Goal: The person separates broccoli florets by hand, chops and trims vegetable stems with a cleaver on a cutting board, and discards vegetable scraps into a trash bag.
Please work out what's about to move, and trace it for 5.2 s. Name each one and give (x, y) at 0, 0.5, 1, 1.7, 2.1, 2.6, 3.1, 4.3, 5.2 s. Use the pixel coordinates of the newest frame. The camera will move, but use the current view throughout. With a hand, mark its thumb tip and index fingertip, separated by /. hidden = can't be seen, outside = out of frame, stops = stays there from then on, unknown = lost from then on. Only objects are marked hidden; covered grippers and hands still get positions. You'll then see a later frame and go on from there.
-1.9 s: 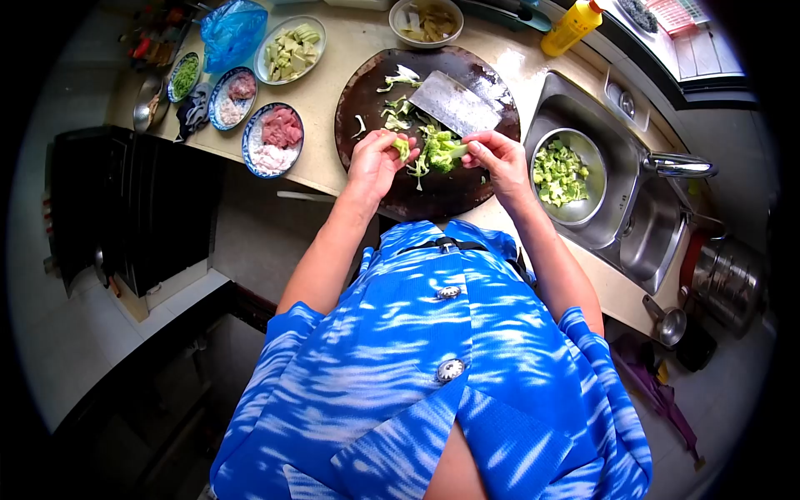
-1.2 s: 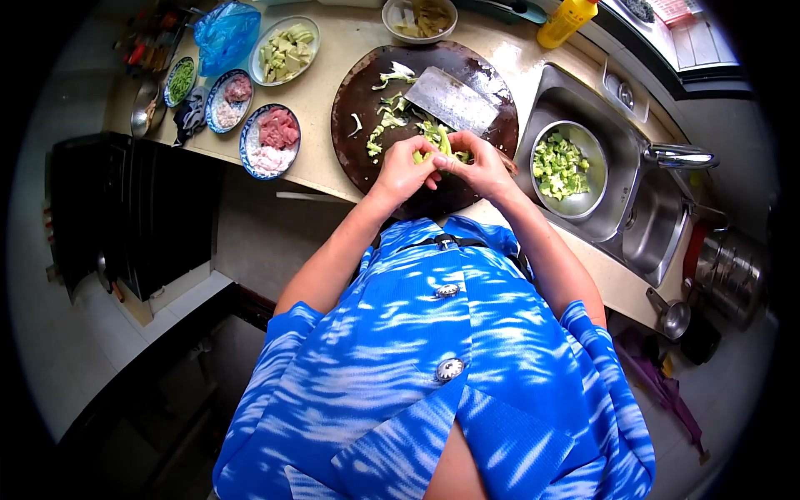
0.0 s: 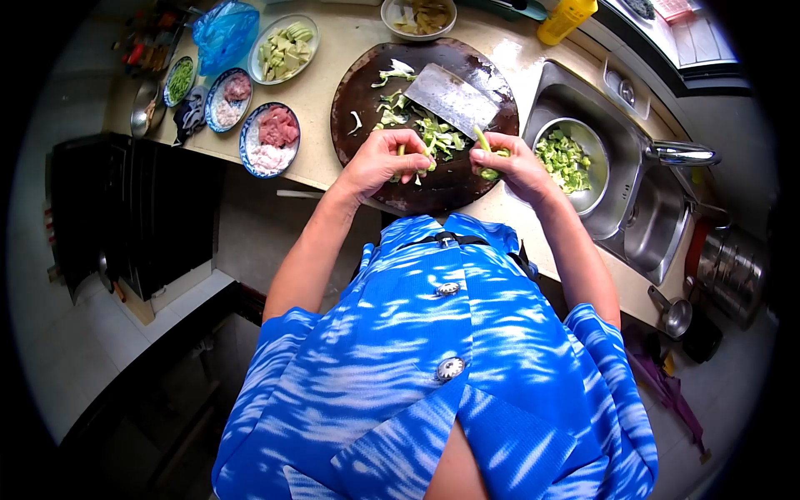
broccoli branch with long stalk: (486, 154) (462, 149) (450, 162) (449, 150) (443, 139) (441, 151) (442, 171) (442, 154) (444, 171)
small broccoli florets: (400, 156) hidden hidden hidden hidden hidden hidden (420, 160) (421, 163)
left hand: (428, 163)/(427, 160) (437, 162)/(436, 163) (419, 130)/(423, 132) (454, 169)/(441, 154) (437, 156)/(442, 145) (443, 163)/(441, 154) (441, 187)/(438, 186) (446, 177)/(440, 155) (448, 187)/(449, 173)
right hand: (474, 157)/(468, 153) (444, 150)/(445, 150) (440, 170)/(444, 165) (469, 132)/(442, 135) (453, 152)/(452, 135) (448, 156)/(452, 156) (451, 186)/(454, 180) (447, 165)/(450, 158) (442, 186)/(449, 181)

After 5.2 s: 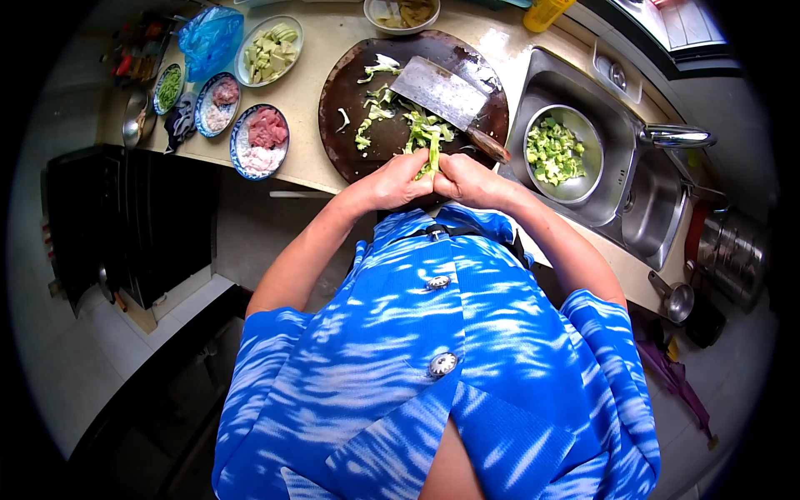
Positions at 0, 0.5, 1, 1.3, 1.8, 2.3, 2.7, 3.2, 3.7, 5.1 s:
broccoli branch with long stalk: (432, 162) (465, 157) (458, 147) (449, 147) (445, 153) (435, 162) (436, 175) (456, 167) (463, 163) (441, 135)
small broccoli florets: (408, 156) (409, 158) (400, 156) (397, 151) (408, 160) (417, 171) (414, 176) (403, 189) (423, 146) hidden
left hand: (436, 179)/(438, 165) (418, 168)/(426, 152) (423, 165)/(423, 149) (421, 154)/(423, 143) (431, 168)/(430, 159) (431, 182)/(424, 183) (424, 191)/(421, 196) (397, 194)/(400, 203) (451, 157)/(465, 144) (439, 139)/(440, 127)
right hand: (431, 178)/(439, 173) (456, 164)/(449, 171) (435, 158)/(441, 138) (432, 160)/(434, 147) (436, 170)/(433, 161) (435, 183)/(440, 175) (443, 189)/(454, 198) (461, 185)/(462, 191) (468, 185)/(462, 184) (444, 140)/(452, 148)

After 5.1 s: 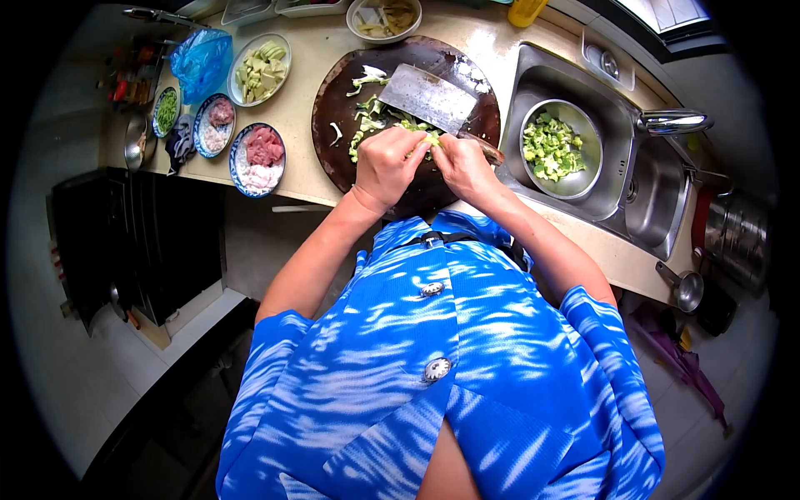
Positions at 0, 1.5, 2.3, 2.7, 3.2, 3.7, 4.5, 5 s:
broccoli branch with long stalk: (429, 142) (402, 135) (431, 163) (444, 164) (424, 163) (421, 161) (474, 151) hidden
small broccoli florets: hidden (393, 155) (404, 183) (397, 185) (401, 159) hidden hidden (350, 155)
left hand: (427, 148)/(426, 136) (400, 122)/(411, 121) (432, 160)/(433, 169) (427, 167)/(429, 168) (424, 167)/(421, 168) (422, 164)/(420, 161) (419, 143)/(419, 144) (357, 131)/(359, 129)
right hand: (433, 147)/(442, 155) (443, 173)/(451, 167) (440, 175)/(439, 144) (438, 182)/(433, 165) (437, 172)/(433, 154) (432, 172)/(436, 166) (481, 142)/(474, 143) (571, 138)/(572, 141)

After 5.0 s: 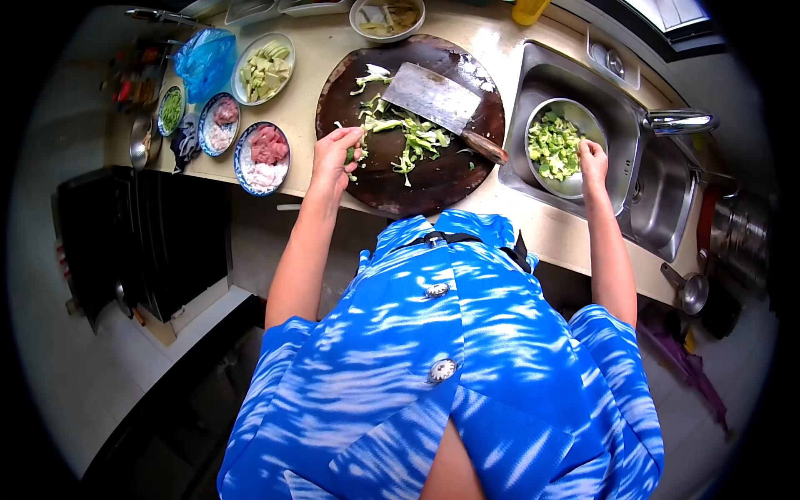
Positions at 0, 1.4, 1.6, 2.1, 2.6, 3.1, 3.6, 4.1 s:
steel cleaver with wooden handle: (438, 100) (438, 100) (438, 100) (438, 100) (438, 94) (417, 157) (428, 140) (387, 181)
small broccoli florets: (354, 154) (429, 148) (483, 136) hidden hidden hidden hidden hidden
short green broccoli stem piece: hidden hidden hidden hidden (363, 123) (353, 133) (350, 140) hidden
pile of broccoli peelings: (415, 136) (415, 136) (415, 136) (415, 136) (415, 136) (392, 119) stops
left hand: (360, 131)/(363, 129) (428, 157)/(430, 135) (366, 122)/(371, 119) (382, 120)/(383, 115) (357, 129)/(363, 124) (353, 139)/(356, 132) (346, 147)/(352, 144) (364, 167)/(380, 151)
right hand: (576, 137)/(577, 140) (441, 122)/(418, 136) (494, 115)/(472, 123) (512, 126)/(523, 110) (469, 135)/(467, 116) (453, 176)/(468, 182) (465, 171)/(463, 162) (451, 188)/(422, 163)

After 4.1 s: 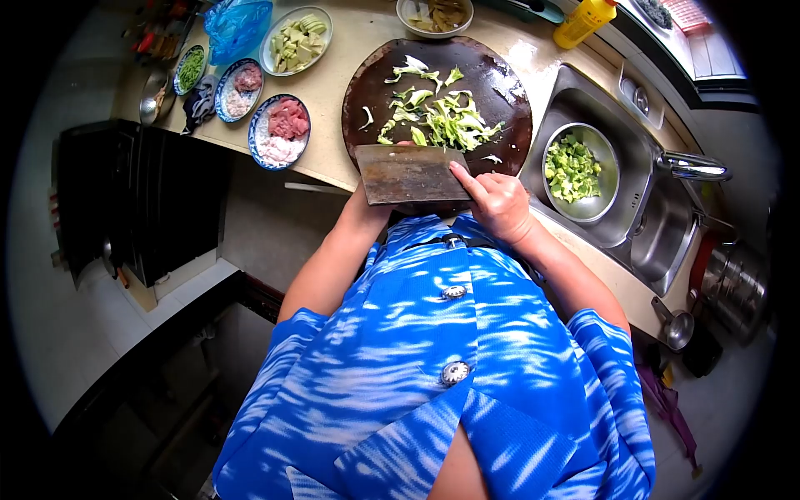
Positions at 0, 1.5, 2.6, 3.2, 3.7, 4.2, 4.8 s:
steel cleaver with wooden handle: (416, 175) (469, 139) (452, 158) (494, 80) (486, 86) stops
short green broccoli stem piece: hidden (414, 141) (394, 153) (434, 147) (473, 144) hidden hidden
left hand: (395, 156)/(412, 144) (408, 151)/(407, 150) (396, 154)/(393, 153) (416, 145)/(417, 134) (471, 150)/(474, 134) (435, 109)/(446, 103) (408, 110)/(416, 114)
right hand: (477, 192)/(455, 163) (487, 175)/(492, 183) (479, 194)/(487, 197) (510, 120)/(510, 101) (497, 121)/(472, 136) (578, 159)/(581, 156) (469, 126)/(461, 116)

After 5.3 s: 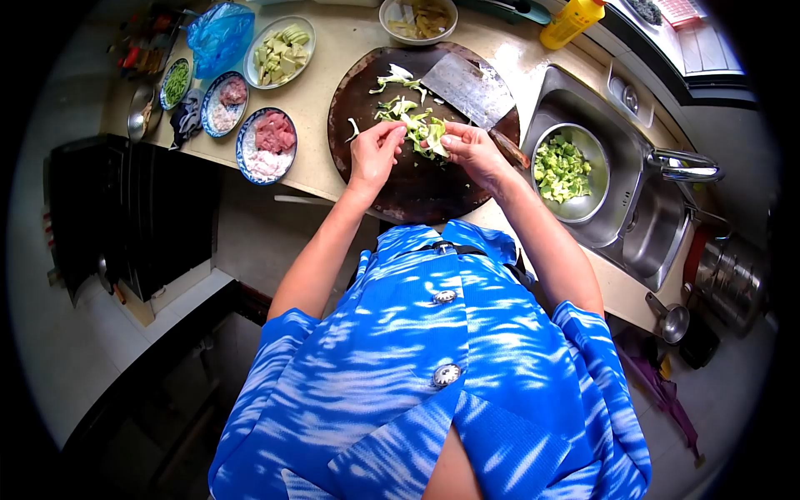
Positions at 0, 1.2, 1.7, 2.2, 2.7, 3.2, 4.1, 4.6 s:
steel cleaver with wooden handle: (470, 92) (470, 91) (470, 91) (453, 113) (436, 171) (423, 176) (423, 175) (425, 166)
pale broccoli stem piece: (436, 144) (403, 143) (383, 139) (393, 143) (399, 153) hidden hidden hidden
left hand: (405, 132)/(402, 121) (400, 145)/(406, 134) (379, 140)/(393, 136) (394, 148)/(387, 139) (396, 157)/(390, 150) (395, 161)/(391, 160) (406, 161)/(404, 156) (415, 166)/(408, 162)
right hand: (439, 138)/(429, 128) (483, 139)/(494, 122) (493, 129)/(501, 114) (474, 150)/(479, 157) (467, 202)/(465, 191) (460, 208)/(465, 203) (462, 211)/(465, 203) (455, 198)/(459, 199)

